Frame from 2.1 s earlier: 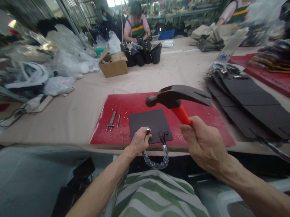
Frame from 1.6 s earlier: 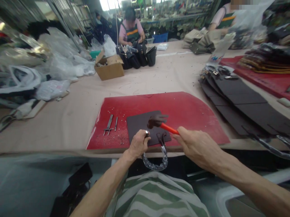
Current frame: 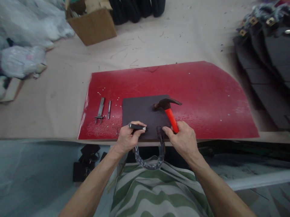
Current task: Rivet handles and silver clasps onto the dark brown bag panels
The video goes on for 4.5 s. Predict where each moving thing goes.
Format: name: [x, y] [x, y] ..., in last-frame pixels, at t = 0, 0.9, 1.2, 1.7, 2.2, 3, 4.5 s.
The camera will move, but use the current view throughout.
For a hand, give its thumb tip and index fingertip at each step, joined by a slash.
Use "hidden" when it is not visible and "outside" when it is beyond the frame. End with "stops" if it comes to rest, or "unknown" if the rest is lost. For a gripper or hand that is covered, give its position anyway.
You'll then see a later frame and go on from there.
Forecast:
claw hammer with orange handle: [174, 125] [174, 125] [175, 124] [196, 122] [248, 158] [170, 119] [169, 116]
flat dark metal punch: [137, 127] [142, 127] [146, 125] [147, 125] [148, 125] [146, 127] [114, 114]
left hand: [142, 129]/[144, 126] [146, 129]/[147, 128] [147, 129]/[149, 127] [148, 130]/[150, 128] [148, 130]/[151, 130] [148, 130]/[149, 129] [112, 105]/[109, 108]
right hand: [165, 127]/[173, 131] [165, 127]/[172, 131] [171, 125]/[174, 132] [192, 128]/[195, 138] [223, 163]/[222, 170] [165, 125]/[170, 126] [162, 122]/[168, 123]

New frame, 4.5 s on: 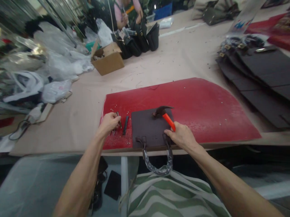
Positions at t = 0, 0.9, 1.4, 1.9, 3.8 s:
claw hammer with orange handle: [171, 124] [172, 125] [174, 124] [190, 129] [202, 124]
thin round silver punch: [119, 119] [148, 130] [152, 135] [152, 134] [121, 103]
left hand: [123, 118]/[121, 120] [149, 130]/[148, 129] [152, 137]/[155, 136] [153, 136]/[155, 135] [123, 105]/[120, 106]
right hand: [167, 130]/[172, 130] [167, 129]/[172, 130] [171, 125]/[176, 132] [191, 138]/[197, 146] [169, 151]/[167, 151]

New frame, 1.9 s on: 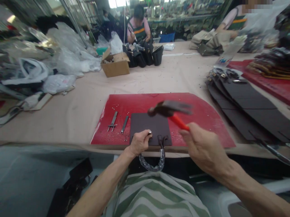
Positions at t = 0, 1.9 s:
claw hammer with orange handle: [182, 125] [192, 129]
thin round silver punch: [150, 133] [123, 104]
left hand: [149, 135]/[151, 135] [125, 106]/[122, 106]
right hand: [183, 132]/[187, 140] [162, 151]/[160, 151]

